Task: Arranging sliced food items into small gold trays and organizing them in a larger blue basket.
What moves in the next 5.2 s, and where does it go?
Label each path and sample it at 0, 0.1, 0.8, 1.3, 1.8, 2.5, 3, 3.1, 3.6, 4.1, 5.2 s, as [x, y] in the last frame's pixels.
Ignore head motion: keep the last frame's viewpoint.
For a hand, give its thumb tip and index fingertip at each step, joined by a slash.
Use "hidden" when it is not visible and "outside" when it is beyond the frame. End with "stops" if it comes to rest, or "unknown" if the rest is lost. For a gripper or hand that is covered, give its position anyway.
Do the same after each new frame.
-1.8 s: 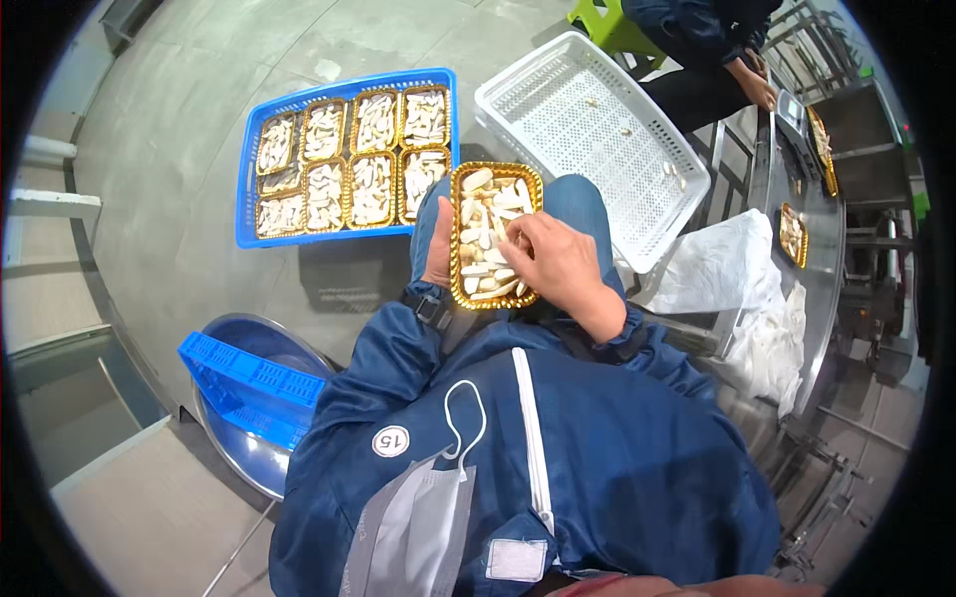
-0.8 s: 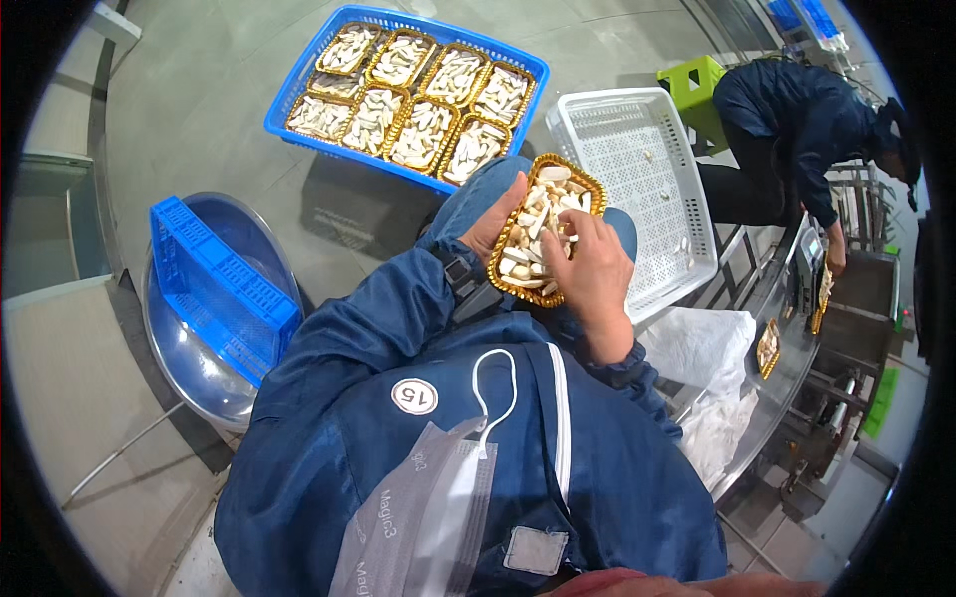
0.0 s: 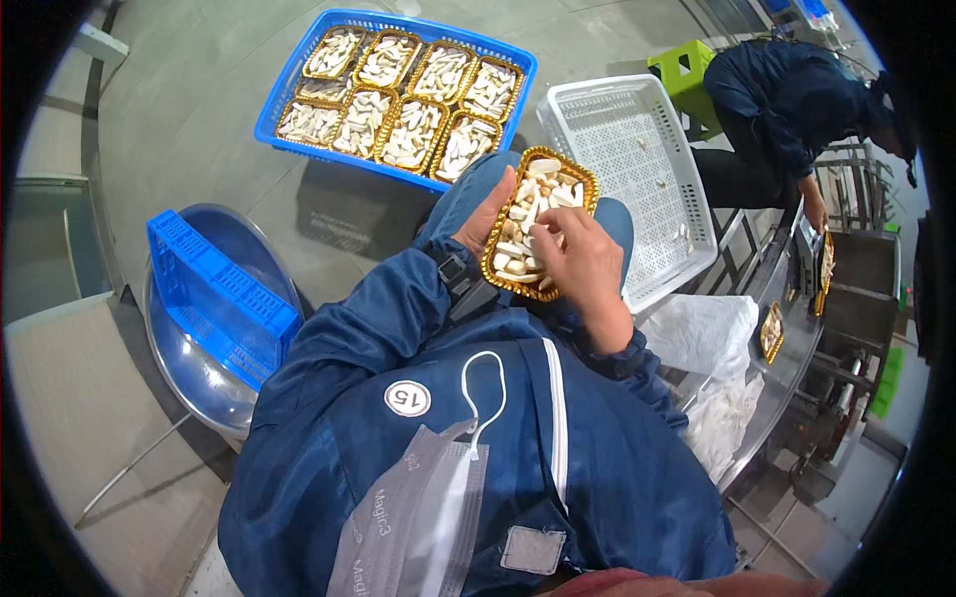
right hand: [545, 225]/[552, 220] [541, 230]/[548, 224] [530, 224]/[535, 213] [532, 226]/[536, 221] [525, 236]/[530, 229] [552, 247]/[557, 235] [557, 266]/[561, 259] [556, 265]/[562, 258] [550, 287]/[562, 274] [565, 264]/[577, 254] [578, 247]/[578, 241]

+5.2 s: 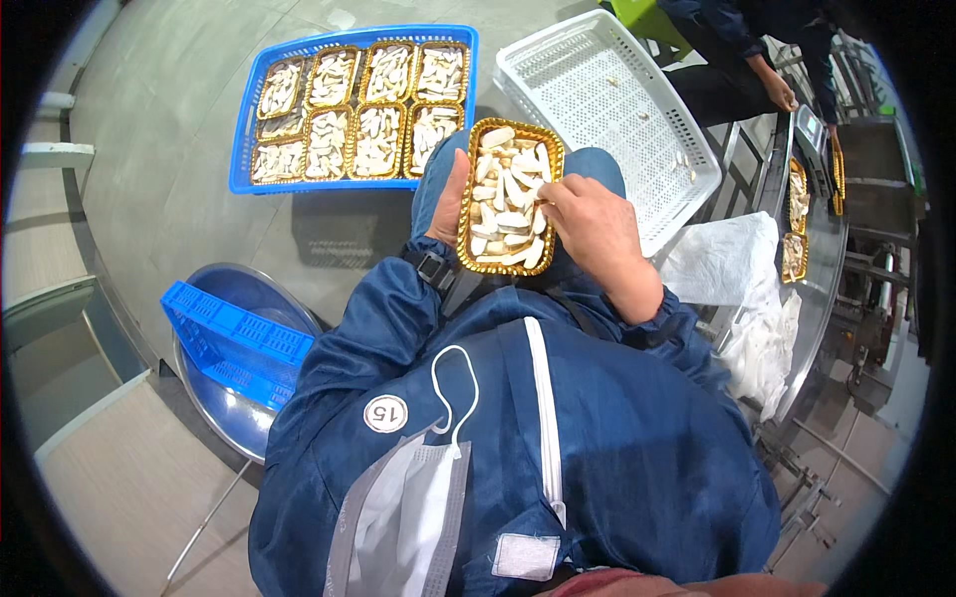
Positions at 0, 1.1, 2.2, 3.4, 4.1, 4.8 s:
left hand: [452, 149]/[527, 152] [460, 153]/[528, 159] [464, 155]/[528, 161] [461, 152]/[522, 159] [464, 158]/[516, 163] [444, 148]/[507, 145]
right hand: [555, 210]/[555, 203] [513, 203]/[510, 187] [522, 150]/[526, 140] [508, 169]/[511, 162] [497, 184]/[492, 173] [543, 192]/[543, 195]

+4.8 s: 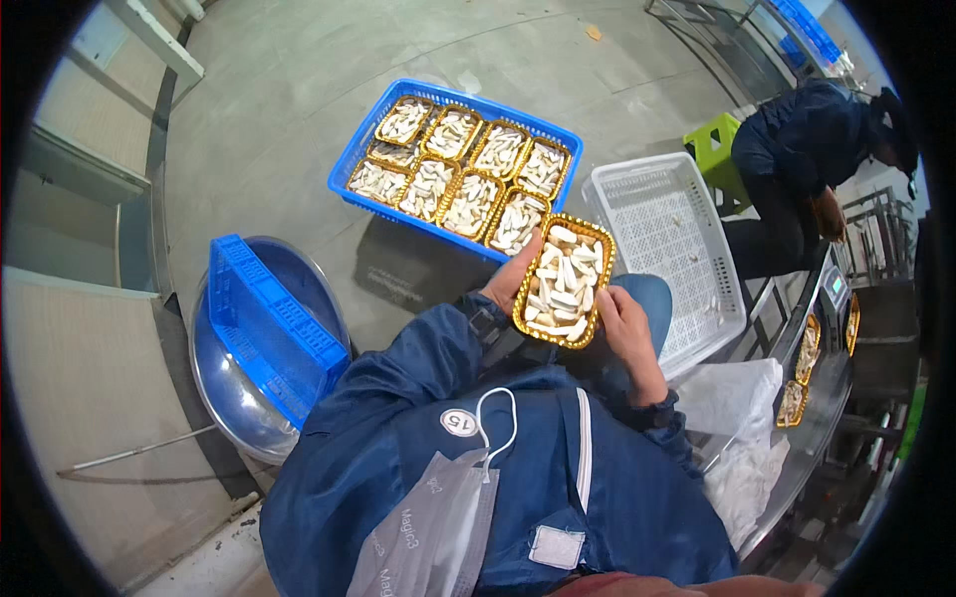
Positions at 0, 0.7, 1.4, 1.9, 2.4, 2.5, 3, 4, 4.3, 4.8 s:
gold tray of sliced mushrooms: [565, 281] [558, 238] [385, 169] [378, 168] [376, 171] [371, 173] [373, 176] [381, 172] stops
left hand: [539, 229]/[587, 245] [509, 274]/[522, 266] [368, 202]/[377, 196] [365, 195]/[367, 189] [375, 203]/[364, 202] [365, 210]/[347, 207] [343, 200]/[339, 203] [353, 170]/[353, 175] [352, 176]/[353, 180] [358, 172]/[358, 173]
right hand: [602, 292]/[600, 296] [576, 263]/[577, 271] [505, 283]/[502, 273] [502, 288]/[495, 275] [501, 288]/[495, 278] [498, 289]/[490, 278] [491, 301]/[482, 284] [492, 303]/[482, 289] stops

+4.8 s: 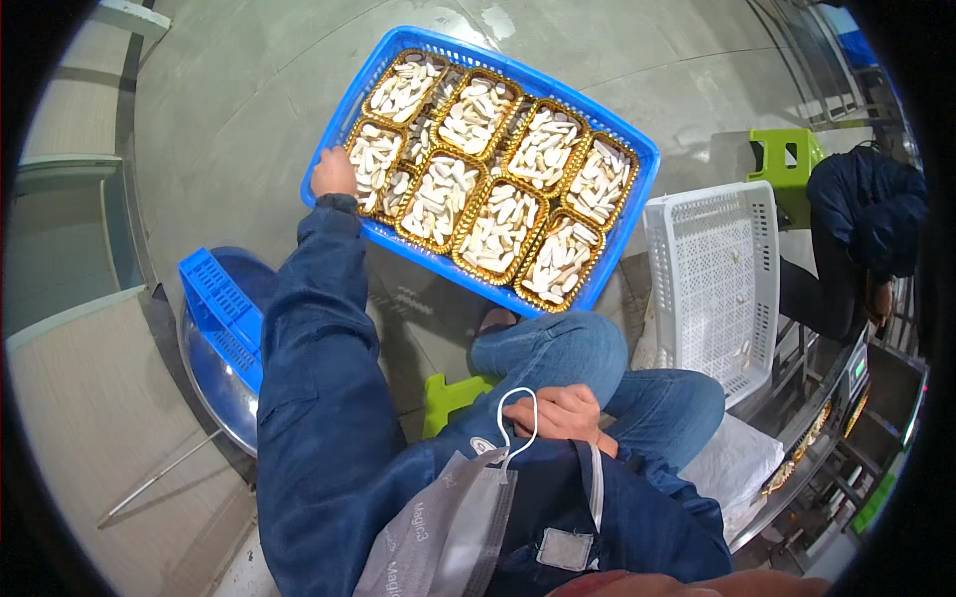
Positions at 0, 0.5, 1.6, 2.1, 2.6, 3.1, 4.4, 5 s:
gold tray of sliced mushrooms: [370, 164] [356, 170] [374, 188] stops
gold tray of sliced mushrooms: [777, 478] [777, 478] [777, 478] [777, 457] [768, 470] [754, 482] [658, 448] [659, 456]
left hand: [343, 162]/[344, 161] [383, 192]/[383, 193] [509, 372]/[520, 363] [542, 412]/[552, 401] [579, 427]/[585, 417] [689, 447]/[687, 413] [637, 369]/[671, 380] [644, 377]/[678, 384]
right hand: [522, 417]/[510, 410] [525, 417]/[515, 410] [759, 431]/[763, 419] [759, 457]/[751, 452] [750, 478]/[747, 474] [728, 495]/[730, 482] [658, 426]/[674, 411] [692, 408]/[697, 394]

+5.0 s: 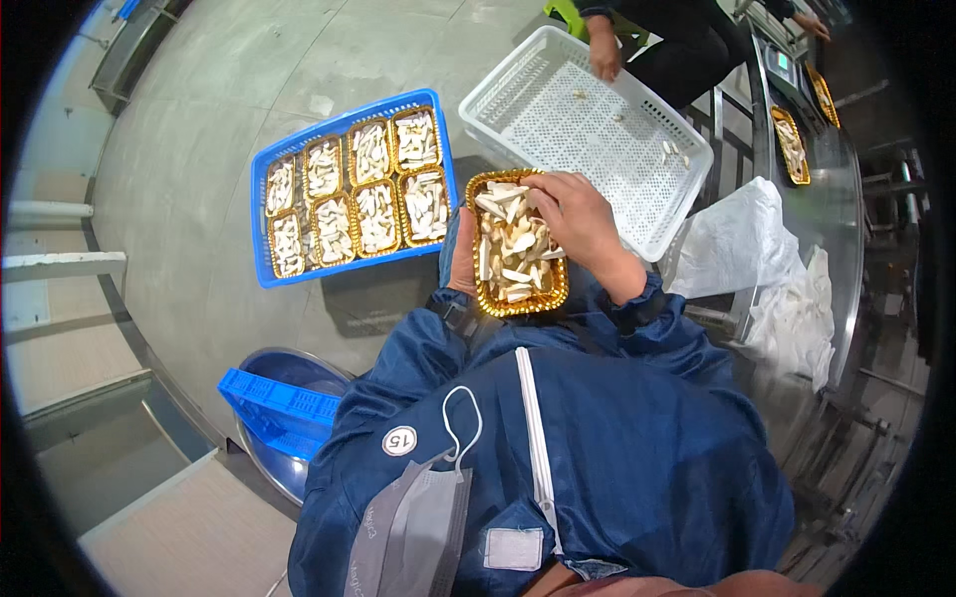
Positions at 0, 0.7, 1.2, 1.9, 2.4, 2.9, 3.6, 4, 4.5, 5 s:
gold tray of sliced mushrooms: [517, 243] [522, 239] [548, 245] [534, 243] [516, 250] [520, 249] stops
left hand: [463, 205]/[524, 194] [443, 210]/[489, 201] [450, 206]/[496, 191] [450, 205]/[514, 199] [456, 206]/[525, 196] [459, 204]/[524, 195] [456, 205]/[527, 195] [456, 205]/[521, 193] [461, 206]/[527, 195] [465, 202]/[529, 196]
right hand: [539, 195]/[534, 182] [491, 265]/[486, 236] [503, 253]/[500, 224] [544, 216]/[541, 201] [528, 245]/[530, 234] [541, 206]/[538, 193] [548, 238]/[559, 228] [528, 252]/[530, 240] [545, 212]/[547, 199] [552, 190]/[547, 176]

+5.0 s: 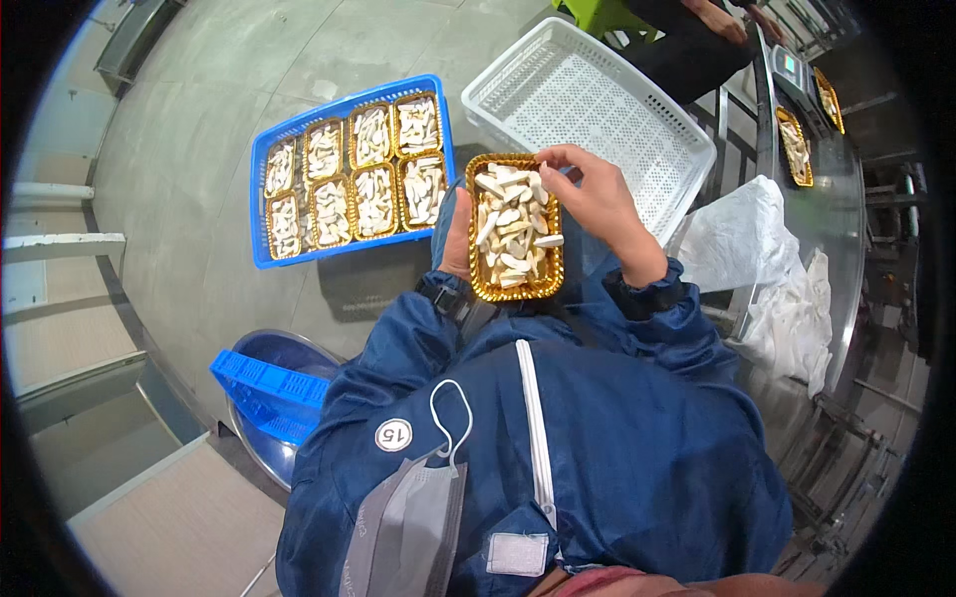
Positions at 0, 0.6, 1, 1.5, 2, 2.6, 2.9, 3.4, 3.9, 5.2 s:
left hand: [460, 187]/[524, 183] [444, 193]/[505, 182] [457, 185]/[517, 183] [441, 196]/[489, 186] [446, 188]/[518, 182] [450, 193]/[519, 185] [446, 194]/[515, 184] [449, 191]/[512, 180] [453, 187]/[513, 179] [444, 193]/[514, 177]
right hand: [548, 177]/[543, 164] [520, 220]/[513, 209] [507, 238]/[499, 226] [488, 262]/[487, 253] [536, 249]/[535, 236] [510, 261]/[507, 246] [529, 278]/[523, 259] [500, 230]/[495, 216] [496, 225]/[496, 215] [511, 255]/[519, 246]

